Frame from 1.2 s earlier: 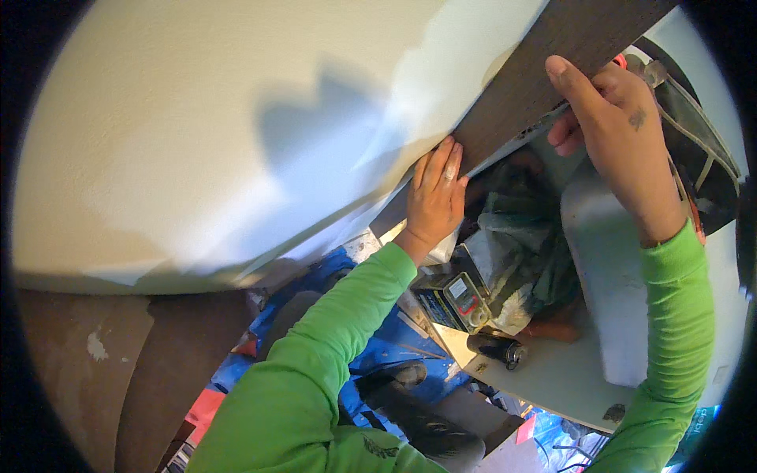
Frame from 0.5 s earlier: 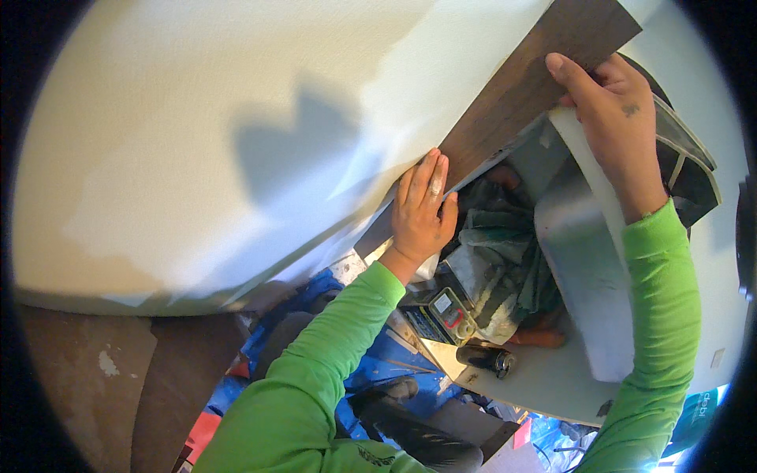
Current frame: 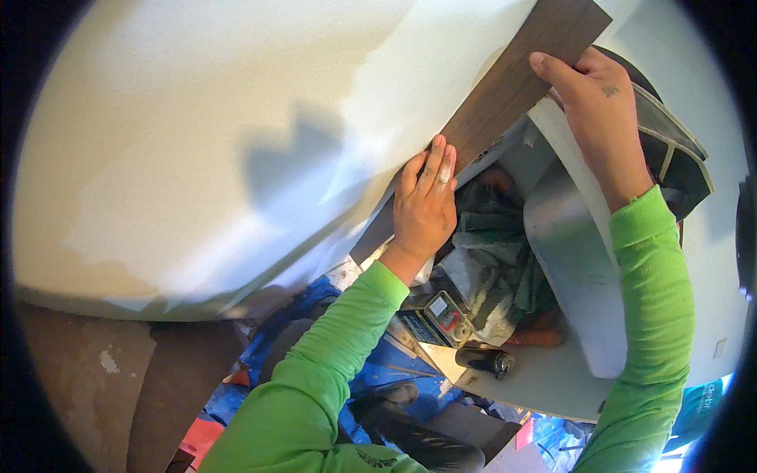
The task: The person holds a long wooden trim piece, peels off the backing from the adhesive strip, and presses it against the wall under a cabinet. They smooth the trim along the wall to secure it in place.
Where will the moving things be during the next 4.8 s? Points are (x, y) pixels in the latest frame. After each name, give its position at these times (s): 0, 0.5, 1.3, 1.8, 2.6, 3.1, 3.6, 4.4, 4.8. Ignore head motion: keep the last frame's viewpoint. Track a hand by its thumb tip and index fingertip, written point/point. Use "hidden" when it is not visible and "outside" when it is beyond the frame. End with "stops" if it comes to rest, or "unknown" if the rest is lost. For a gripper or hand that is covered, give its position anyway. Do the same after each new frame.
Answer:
long dark wood trim strip: (474, 124) (476, 121) (478, 108) (484, 103) (465, 141) (435, 169) stops
left hand: (450, 185)/(451, 147) (455, 183)/(456, 147) (479, 177)/(466, 124) (482, 143)/(477, 86) (476, 150)/(468, 99) (422, 214)/(412, 176) (373, 202)/(376, 205) (408, 163)/(424, 173) (406, 164)/(422, 177)
right hand: (540, 58)/(540, 62) (541, 56)/(546, 68) (546, 351)/(563, 309) (467, 455)/(472, 445) (451, 467)/(457, 458) unknown

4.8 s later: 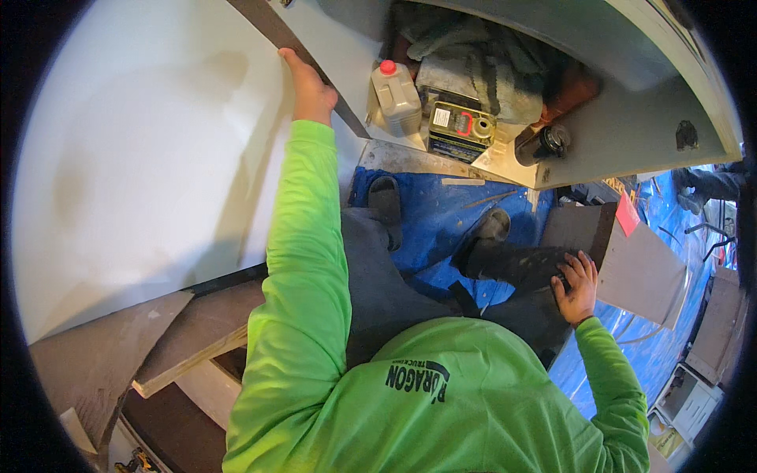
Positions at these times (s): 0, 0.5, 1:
left hand: (279, 50)/(317, 42) (319, 74)/(348, 82) (366, 177)/(364, 180)

